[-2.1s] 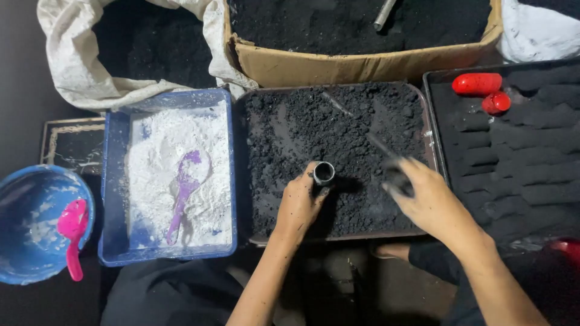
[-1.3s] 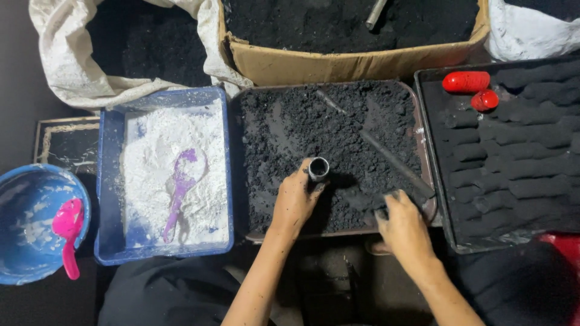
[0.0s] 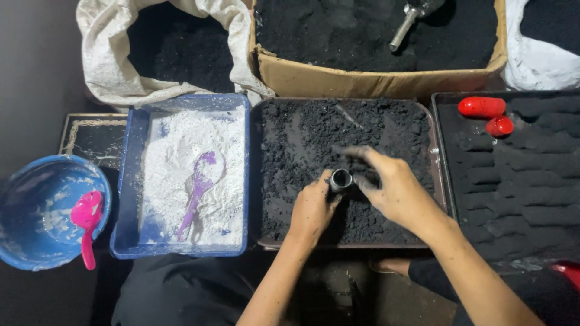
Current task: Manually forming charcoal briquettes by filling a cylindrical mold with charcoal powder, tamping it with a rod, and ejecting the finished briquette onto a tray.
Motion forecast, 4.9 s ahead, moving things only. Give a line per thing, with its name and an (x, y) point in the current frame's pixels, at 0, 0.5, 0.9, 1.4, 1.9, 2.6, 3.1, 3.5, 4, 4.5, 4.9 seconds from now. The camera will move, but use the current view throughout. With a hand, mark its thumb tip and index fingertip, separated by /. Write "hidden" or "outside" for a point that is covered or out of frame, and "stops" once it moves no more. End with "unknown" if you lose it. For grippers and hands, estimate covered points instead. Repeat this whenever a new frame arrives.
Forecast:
silver metal tube mold: (340, 182) (338, 181) (338, 183) (340, 183) (342, 183) (341, 182) (340, 184) (340, 184) (341, 183) (329, 188) (337, 185)
right hand: (350, 179)/(341, 152) (352, 180)/(349, 171) (340, 221)/(345, 190) (369, 170)/(366, 161) (354, 179)/(347, 157) (358, 209)/(347, 189) (347, 223)/(347, 190) (352, 206)/(354, 186) (391, 134)/(369, 142) (328, 180)/(320, 171) (337, 196)/(341, 181)

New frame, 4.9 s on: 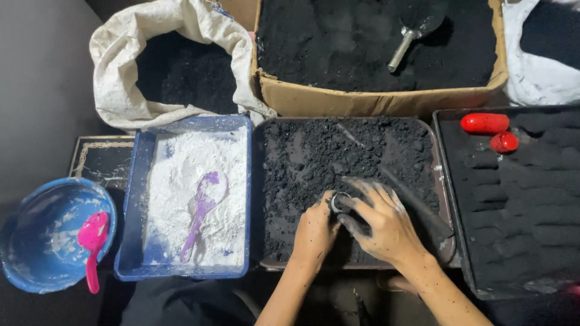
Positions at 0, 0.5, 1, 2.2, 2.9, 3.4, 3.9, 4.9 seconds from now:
dark tamping rod: (418, 203) (418, 203) (418, 203) (418, 203) (418, 203) (424, 212) (503, 235) (505, 230)
right hand: (338, 217)/(341, 202) (371, 216)/(362, 212) (362, 233)/(359, 196) (354, 224)/(342, 203) (361, 236)/(347, 215) (425, 226)/(434, 208) (516, 244)/(468, 198) (517, 229)/(505, 222)

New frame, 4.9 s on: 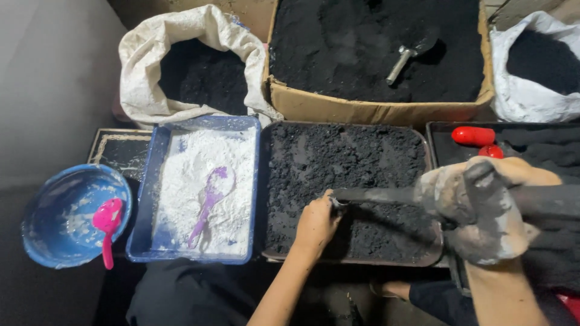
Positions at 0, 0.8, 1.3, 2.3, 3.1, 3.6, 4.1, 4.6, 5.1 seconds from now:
dark tamping rod: (462, 197) (370, 172) (379, 173) (356, 162) (384, 186) (367, 160) (361, 179) (362, 159) (365, 174)
left hand: (338, 214)/(334, 194) (337, 214)/(330, 201) (310, 207)/(314, 190) (352, 195)/(346, 201) (356, 200)/(352, 202) (352, 200)/(348, 204) (349, 199)/(341, 206) (352, 192)/(346, 201) (353, 198)/(344, 202)
right hand: (477, 207)/(472, 207) (338, 161)/(359, 188) (353, 156)/(366, 175) (327, 161)/(337, 162) (354, 176)/(373, 198) (344, 158)/(351, 155) (374, 182)/(373, 185) (345, 189)/(345, 187) (321, 179)/(345, 192)

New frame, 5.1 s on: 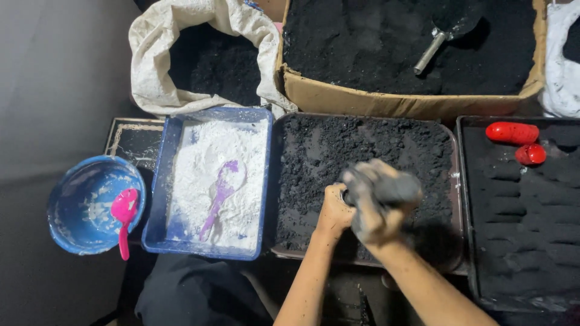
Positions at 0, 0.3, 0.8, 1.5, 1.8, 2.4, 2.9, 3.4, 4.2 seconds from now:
silver metal tube mold: (347, 197) (347, 198) (347, 208) (346, 228) (333, 234) (373, 243) (380, 236) (366, 237) (369, 230)
dark tamping rod: (378, 191) (388, 213) (379, 214) (431, 283) outside outside (467, 275) (405, 283) (422, 255)
left hand: (368, 197)/(358, 201) (373, 210)/(360, 206) (370, 207)/(351, 209) (335, 241)/(344, 232) (325, 229)/(315, 219) (359, 230)/(357, 224) (392, 246)/(389, 235) (385, 234)/(372, 239) (382, 235)/(371, 234)
right hand: (329, 194)/(355, 208) (365, 217)/(370, 224) (348, 188)/(359, 216) (402, 275)/(400, 276) outside outside (456, 248)/(480, 277) (371, 296)/(389, 287) (435, 254)/(418, 247)

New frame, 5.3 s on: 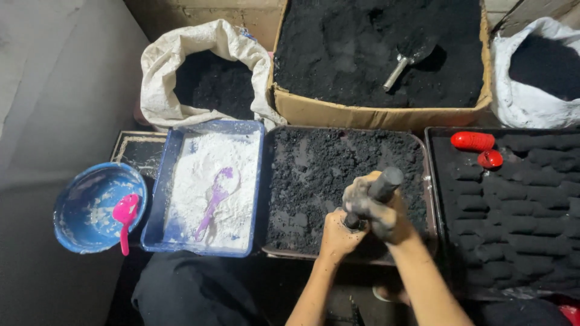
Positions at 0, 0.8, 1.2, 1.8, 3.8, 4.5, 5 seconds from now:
silver metal tube mold: (351, 223) (348, 222) (354, 225) (352, 227) (309, 209) (322, 214) (322, 212)
dark tamping rod: (370, 199) (376, 207) (403, 212) (404, 227) (348, 290) (345, 305) (345, 304)
left hand: (367, 225)/(356, 224) (368, 230)/(357, 228) (361, 212)/(356, 219) (370, 229)/(357, 230) (316, 190)/(320, 195) (334, 209)/(328, 212) (331, 207)/(328, 212)
right hand: (353, 212)/(363, 211) (364, 201)/(387, 208) (382, 189)/(398, 194) (386, 191)/(397, 209) (350, 310)/(347, 298) (352, 315)/outside (350, 309)/outside

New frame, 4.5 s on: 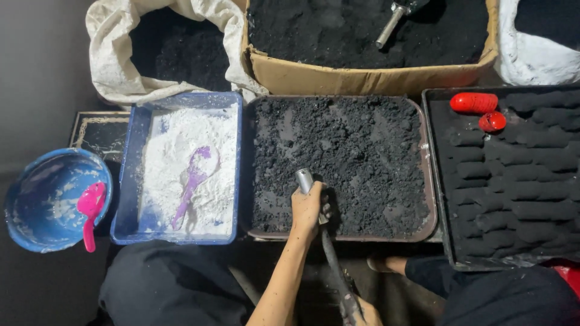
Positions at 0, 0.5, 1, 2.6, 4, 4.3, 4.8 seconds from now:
silver metal tube mold: (312, 193) (311, 191) (311, 191) (323, 205) stops
dark tamping rod: (341, 284) (340, 283) (338, 280) (343, 264) (350, 269) stops
left hand: (324, 186)/(318, 190) (321, 184)/(318, 190) (322, 184)/(318, 190) (316, 176)/(315, 153) (310, 182)/(312, 148) (311, 182)/(313, 153) (313, 180)/(317, 162)
right hand: (348, 294)/(343, 313) (345, 289)/(337, 307) (341, 279)/(339, 306) (349, 269)/(347, 290) (355, 272)/(354, 295) stops

